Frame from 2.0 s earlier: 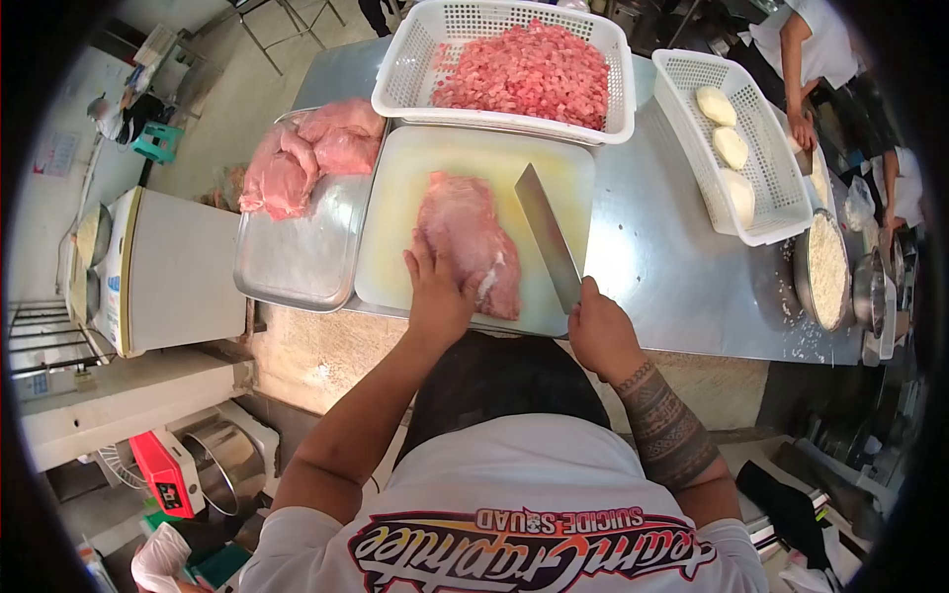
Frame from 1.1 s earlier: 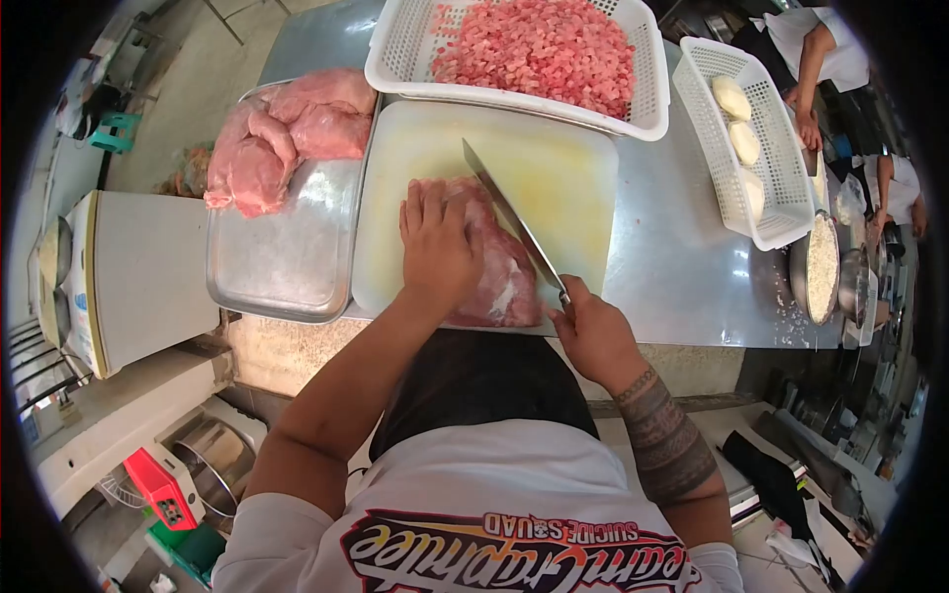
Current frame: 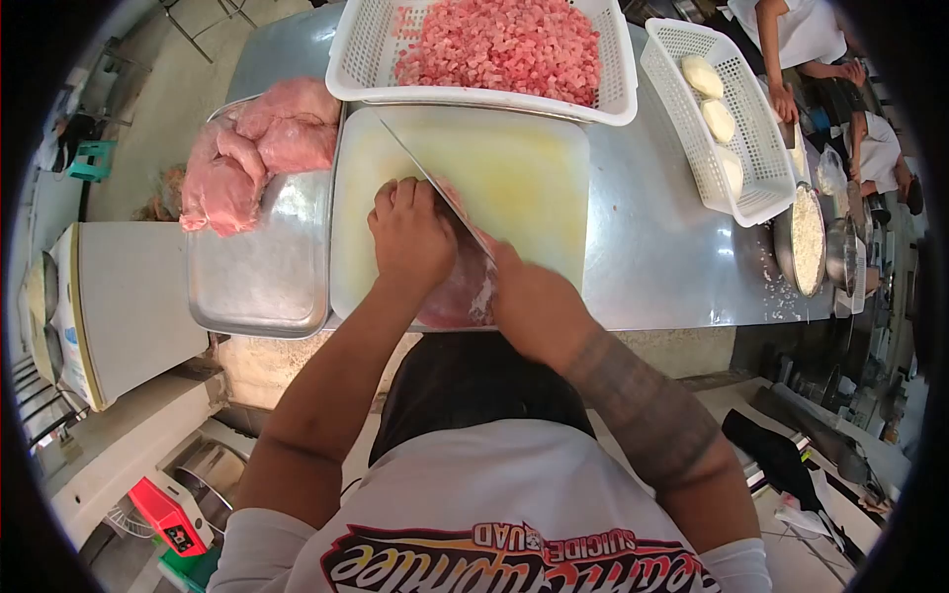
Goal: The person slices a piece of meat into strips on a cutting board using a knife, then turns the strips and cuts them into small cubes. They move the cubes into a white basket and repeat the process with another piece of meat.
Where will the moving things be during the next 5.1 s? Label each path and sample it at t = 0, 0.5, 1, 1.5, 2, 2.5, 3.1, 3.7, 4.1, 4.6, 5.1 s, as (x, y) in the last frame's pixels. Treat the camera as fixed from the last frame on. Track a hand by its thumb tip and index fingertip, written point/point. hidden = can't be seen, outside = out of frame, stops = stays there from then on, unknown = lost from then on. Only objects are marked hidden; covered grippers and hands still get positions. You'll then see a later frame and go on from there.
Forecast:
large steel cleaver: (442, 193) (476, 231) (493, 231) (443, 198) (452, 208) (494, 257) (469, 232) (454, 212) (447, 221) (493, 272) (476, 245)
left hand: (436, 216)/(427, 188) (436, 213)/(426, 184) (428, 222)/(427, 191) (429, 219)/(421, 185) (430, 218)/(422, 185) (428, 218)/(422, 191) (403, 106)/(413, 101) (405, 96)/(412, 126) (400, 101)/(400, 134) (467, 148)/(452, 175) (435, 93)/(431, 135)
right hand: (507, 287)/(506, 266) (541, 330)/(543, 312) (558, 336)/(567, 320) (515, 298)/(515, 278) (521, 305)/(520, 282) (569, 361)/(569, 340) (543, 340)/(551, 324) (522, 324)/(527, 303) (510, 299)/(510, 285) (556, 359)/(555, 347) (546, 355)/(553, 342)

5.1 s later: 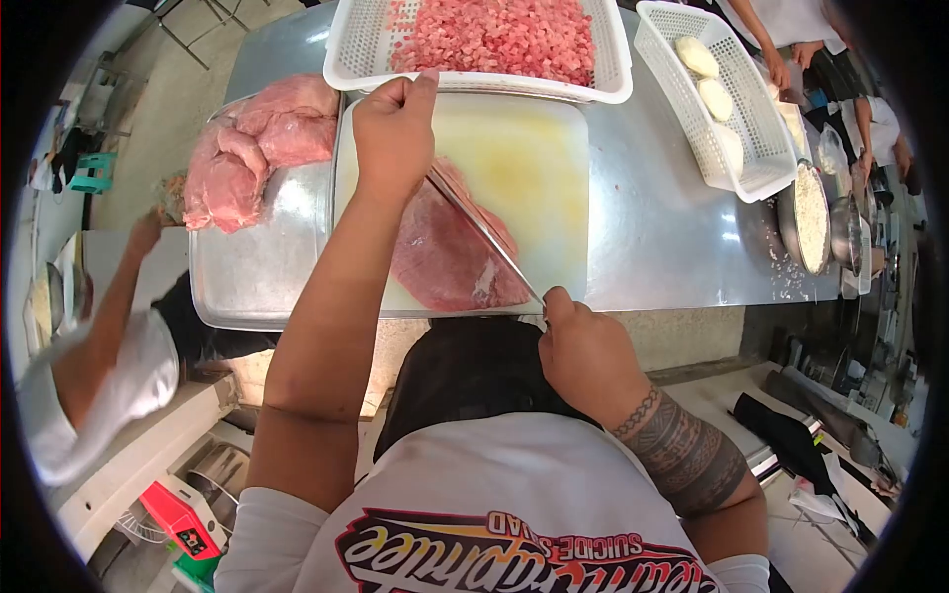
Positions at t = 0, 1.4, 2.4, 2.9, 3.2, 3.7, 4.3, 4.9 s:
large steel cleaver: (477, 222) (437, 198) (507, 271) (482, 247) (492, 221) (477, 211) (462, 184) (450, 179)
slab of raw pink meat: (455, 242) (455, 242) (455, 242) (452, 239) (462, 222) stops
left hand: (430, 76)/(428, 117) (384, 76)/(387, 106) (478, 145)/(463, 176) (417, 242)/(400, 208) (456, 238)/(438, 195) (417, 66)/(439, 81) (419, 86)/(411, 112) (410, 78)/(399, 106)
right hand: (553, 333)/(559, 319) (510, 284)/(510, 264) (570, 367)/(575, 348) (555, 342)/(562, 328) (562, 311)/(568, 297) (553, 316)/(559, 301) (536, 290)/(537, 270) (509, 258)/(513, 246)

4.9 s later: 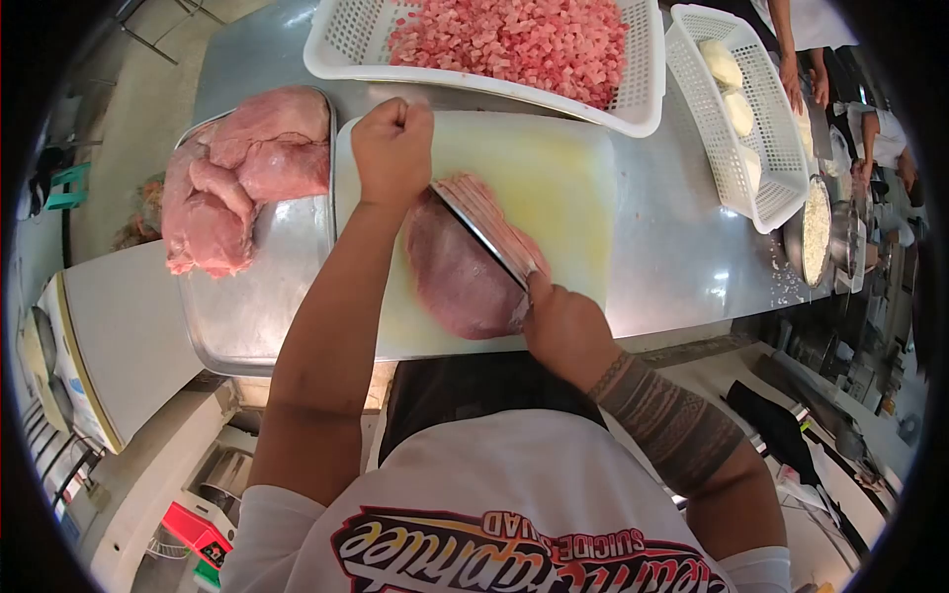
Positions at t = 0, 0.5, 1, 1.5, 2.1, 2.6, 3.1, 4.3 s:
large steel cleaver: (474, 230) (536, 306) (521, 288) (508, 284) (473, 238) (465, 240) (527, 318) (491, 278)
left hand: (421, 104)/(408, 139) (497, 174)/(484, 211) (489, 157)/(471, 196) (454, 132)/(438, 176) (417, 113)/(410, 147) (408, 107)/(396, 140) (484, 174)/(472, 208) (433, 130)/(416, 172)
right hand: (536, 310)/(539, 296) (595, 397)/(602, 382) (574, 367)/(579, 355) (574, 377)/(578, 361) (548, 348)/(555, 328) (526, 319)/(528, 295) (590, 402)/(592, 384) (552, 370)/(560, 354)

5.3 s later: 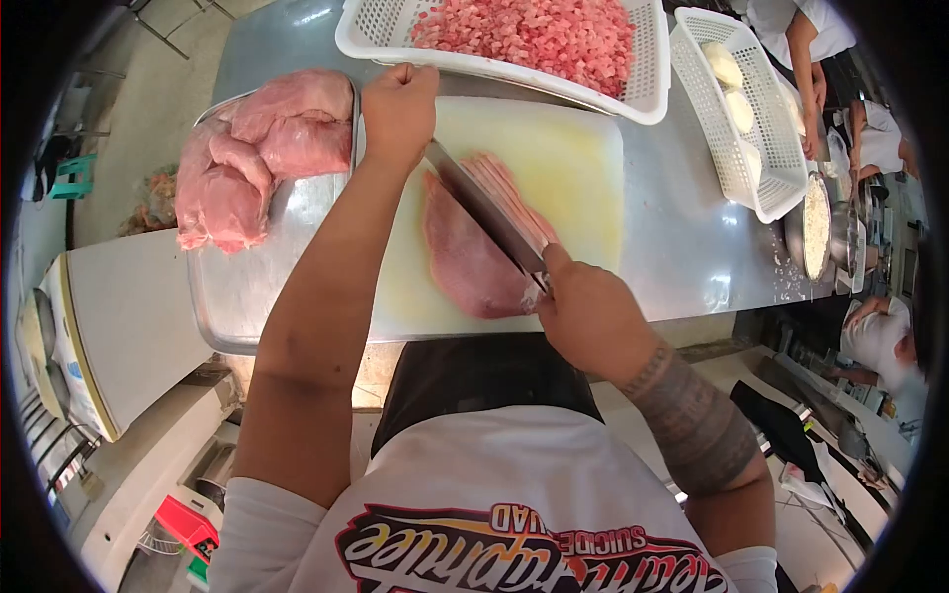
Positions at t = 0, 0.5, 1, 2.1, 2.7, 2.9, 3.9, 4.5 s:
large steel cleaver: (480, 208) (543, 291) (514, 264) (482, 228) (473, 221) (486, 235) (519, 276) (493, 268)
left hand: (430, 69)/(427, 100) (512, 154)/(493, 191) (487, 146)/(467, 179) (433, 110)/(422, 138) (429, 94)/(417, 123) (431, 79)/(432, 106) (487, 117)/(464, 156) (447, 134)/(425, 169)
right hand: (554, 299)/(558, 278) (596, 383)/(604, 368) (567, 343)/(571, 333) (552, 344)/(559, 322) (533, 302)/(538, 288) (558, 328)/(563, 307) (571, 371)/(581, 358) (559, 371)/(564, 358)

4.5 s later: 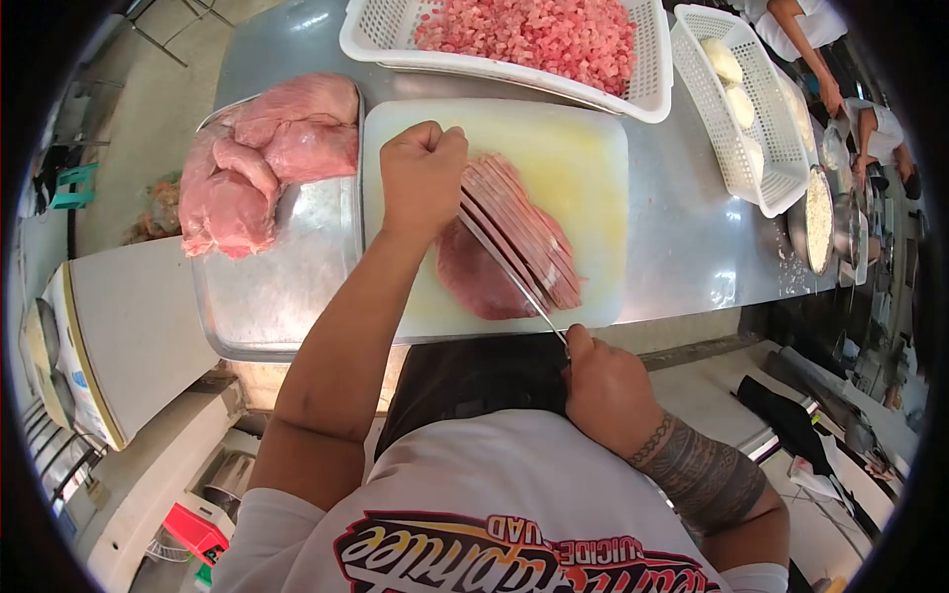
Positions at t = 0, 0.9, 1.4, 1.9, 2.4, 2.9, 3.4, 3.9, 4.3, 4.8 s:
large steel cleaver: (506, 268) (481, 224) (518, 283) (522, 293) (511, 273) (497, 276) (475, 257) (496, 277) (488, 265) (493, 288)
left hand: (457, 135)/(435, 170) (430, 93)/(425, 119) (481, 144)/(459, 180) (482, 171)/(471, 204) (466, 117)/(445, 157) (453, 153)/(434, 187) (429, 140)/(413, 173) (442, 137)/(436, 165) (436, 124)/(423, 159) (445, 151)/(425, 186)
right hand: (573, 370)/(578, 357) (551, 319)/(551, 295) (586, 382)/(593, 365) (580, 378)/(588, 365) (582, 377)/(590, 360) (571, 382)/(576, 365) (534, 343)/(540, 326) (567, 379)/(569, 356) (553, 354)/(559, 335) (563, 382)/(569, 369)

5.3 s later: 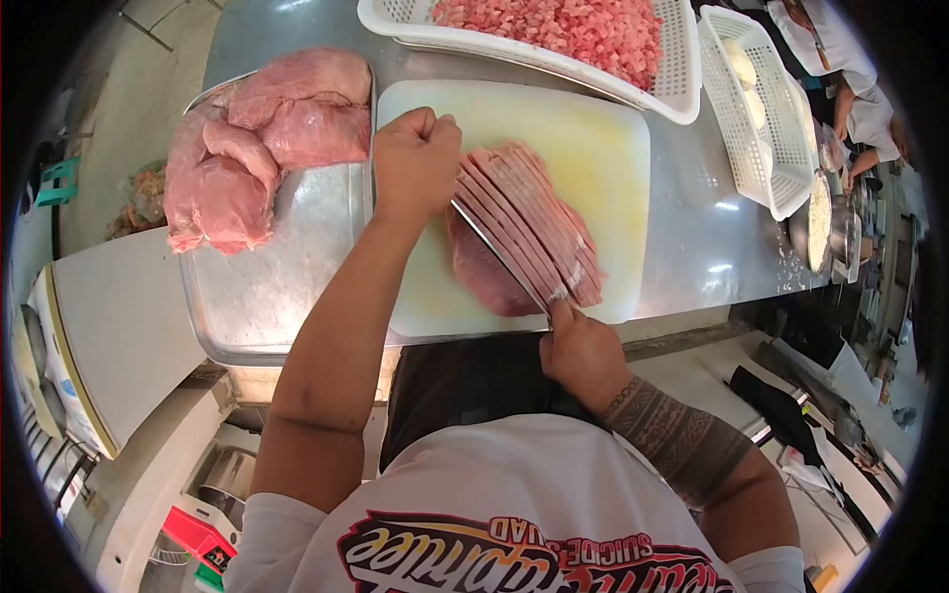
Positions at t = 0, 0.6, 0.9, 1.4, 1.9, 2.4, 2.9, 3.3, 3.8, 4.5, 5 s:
large steel cleaver: (494, 251) (534, 295) (509, 268) (541, 315) (524, 309) (483, 264) (503, 264) (588, 250) (643, 264) (539, 271) (515, 261)
left hand: (446, 114)/(429, 151) (491, 141)/(477, 181) (469, 134)/(454, 172) (500, 143)/(473, 191) (469, 158)/(450, 203) (423, 145)/(409, 175) (436, 125)/(424, 152) (490, 312)/(460, 272) (489, 307)/(453, 258) (483, 294)/(463, 228) (482, 286)/(459, 230)
right hand: (547, 334)/(557, 317) (598, 394)/(604, 374) (560, 350)/(567, 333) (597, 399)/(605, 386) (595, 409)/(602, 396) (560, 358)/(563, 348) (560, 334)/(568, 318) (626, 379)/(637, 359) (644, 356)/(655, 331) (607, 384)/(609, 353) (600, 379)/(606, 360)

